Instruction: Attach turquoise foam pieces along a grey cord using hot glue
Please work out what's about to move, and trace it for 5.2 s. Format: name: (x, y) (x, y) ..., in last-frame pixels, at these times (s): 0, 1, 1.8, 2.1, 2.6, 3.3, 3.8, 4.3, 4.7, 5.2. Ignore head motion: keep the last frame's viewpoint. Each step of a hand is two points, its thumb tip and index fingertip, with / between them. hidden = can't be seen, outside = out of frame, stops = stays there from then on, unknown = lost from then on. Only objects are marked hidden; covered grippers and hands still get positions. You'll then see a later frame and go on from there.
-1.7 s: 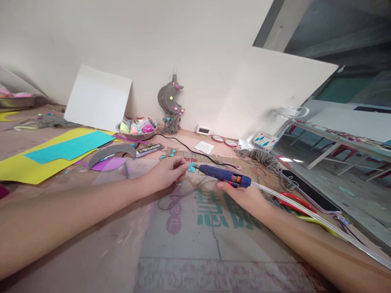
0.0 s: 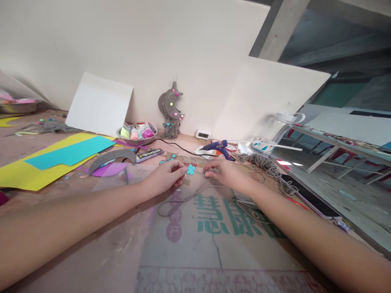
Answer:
small turquoise foam piece: (191, 169) (192, 173) (194, 174) (195, 174) (194, 174) (195, 177) (195, 183) (194, 176) stops
thin grey cord: (188, 196) (180, 200) stops
left hand: (190, 168)/(183, 175) (190, 171)/(186, 178) (192, 174)/(187, 181) (194, 178)/(192, 181) (191, 177)/(188, 182) (191, 180)/(187, 187) (192, 185)/(187, 190) (194, 178)/(186, 184) (195, 184)/(188, 190) (194, 181)/(188, 188)
right hand: (207, 172)/(205, 172) (199, 177)/(199, 181) (196, 179)/(196, 186) (196, 178)/(196, 184) (197, 179)/(197, 184) (204, 177)/(200, 172) (204, 177)/(197, 175) (199, 175)/(196, 179) (201, 174)/(200, 181) (200, 175)/(199, 181)

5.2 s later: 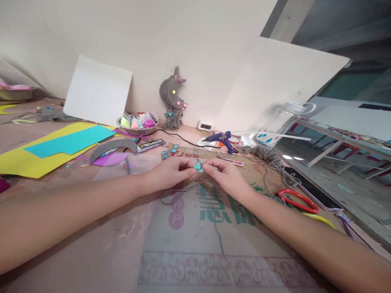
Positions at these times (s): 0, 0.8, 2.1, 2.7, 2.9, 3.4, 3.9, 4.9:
small turquoise foam piece: (199, 167) (198, 176) (199, 172) (199, 173) (199, 172) (203, 167) (204, 166) (202, 169)
left hand: (198, 171)/(191, 178) (191, 171)/(199, 173) (197, 163)/(197, 169) (197, 169)/(196, 172) (197, 168)/(196, 172) (198, 167)/(196, 175) (202, 175)/(204, 179) (199, 172)/(199, 177)

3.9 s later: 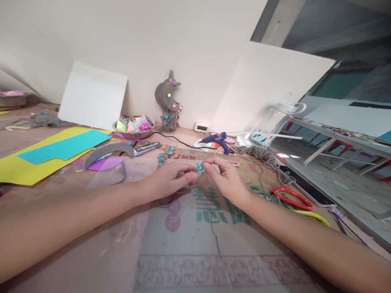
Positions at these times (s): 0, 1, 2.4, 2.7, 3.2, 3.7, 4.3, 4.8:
small turquoise foam piece: (200, 168) (198, 171) (267, 119) (227, 144) (197, 175) (193, 167) stops
thin grey cord: (176, 195) (176, 193) (212, 183) (224, 188) (200, 190) stops
left hand: (197, 176)/(200, 180) (194, 173)/(195, 179) (187, 171)/(186, 179) (184, 161)/(193, 151) (195, 173)/(191, 179) (191, 166)/(187, 173) stops
right hand: (204, 164)/(203, 168) (203, 167)/(202, 170) (270, 114)/(273, 128) (233, 138)/(233, 148) (201, 167)/(200, 175) (200, 170)/(201, 177) (196, 174)/(199, 181) (197, 173)/(198, 159)

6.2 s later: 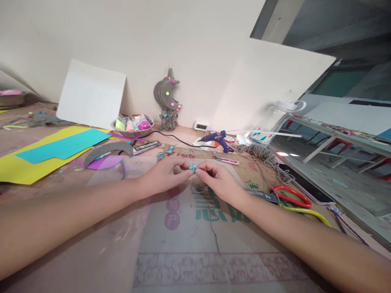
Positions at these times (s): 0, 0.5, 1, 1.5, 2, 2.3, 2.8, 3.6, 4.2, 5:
left hand: (192, 172)/(189, 177) (191, 168)/(185, 178) (191, 167)/(182, 180) (189, 166)/(182, 176) (190, 169)/(184, 178) (190, 172)/(187, 179) (190, 174)/(185, 179) (182, 152)/(186, 159) (191, 168)/(189, 167) (170, 142)/(171, 152)

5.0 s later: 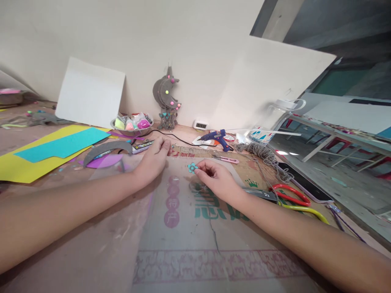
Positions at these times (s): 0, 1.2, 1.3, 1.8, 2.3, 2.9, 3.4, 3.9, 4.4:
thin grey cord: (197, 186) (197, 186) (197, 186) (197, 186) (201, 176) (199, 181) (201, 173) (198, 186) (197, 185)
left hand: (170, 141)/(170, 151) (191, 169)/(188, 174) (192, 169)/(188, 174) (191, 166)/(187, 171) (190, 165)/(184, 171) (190, 164)/(184, 170) (190, 164)/(183, 170) (191, 167)/(187, 172) (189, 160)/(184, 167)
right hand: (195, 170)/(198, 174) (194, 171)/(196, 176) (194, 172)/(196, 177) (197, 167)/(201, 177) (215, 153)/(211, 151) (203, 165)/(199, 168) (207, 162)/(201, 163) (196, 168)/(196, 173) (194, 170)/(195, 174)

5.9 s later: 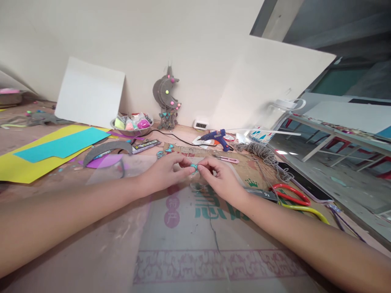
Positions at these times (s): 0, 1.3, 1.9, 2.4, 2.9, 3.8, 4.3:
blue hot glue gun: (217, 137) (217, 137) (217, 137) (216, 134) (226, 132) (221, 163) (220, 165)
small turquoise foam piece: (194, 167) (193, 163) (190, 161) stops
thin grey cord: (198, 186) (196, 185) (203, 177) (204, 182) (205, 181) (200, 184) (200, 185)
left hand: (194, 169)/(190, 171) (195, 160)/(191, 166) (192, 158)/(186, 163) (189, 157)/(185, 163) stops
right hand: (200, 167)/(198, 172) (194, 176)/(189, 182) (229, 147)/(230, 140) (214, 142)/(217, 141) (220, 142)/(219, 146) (215, 172)/(220, 175) (213, 173)/(217, 173)

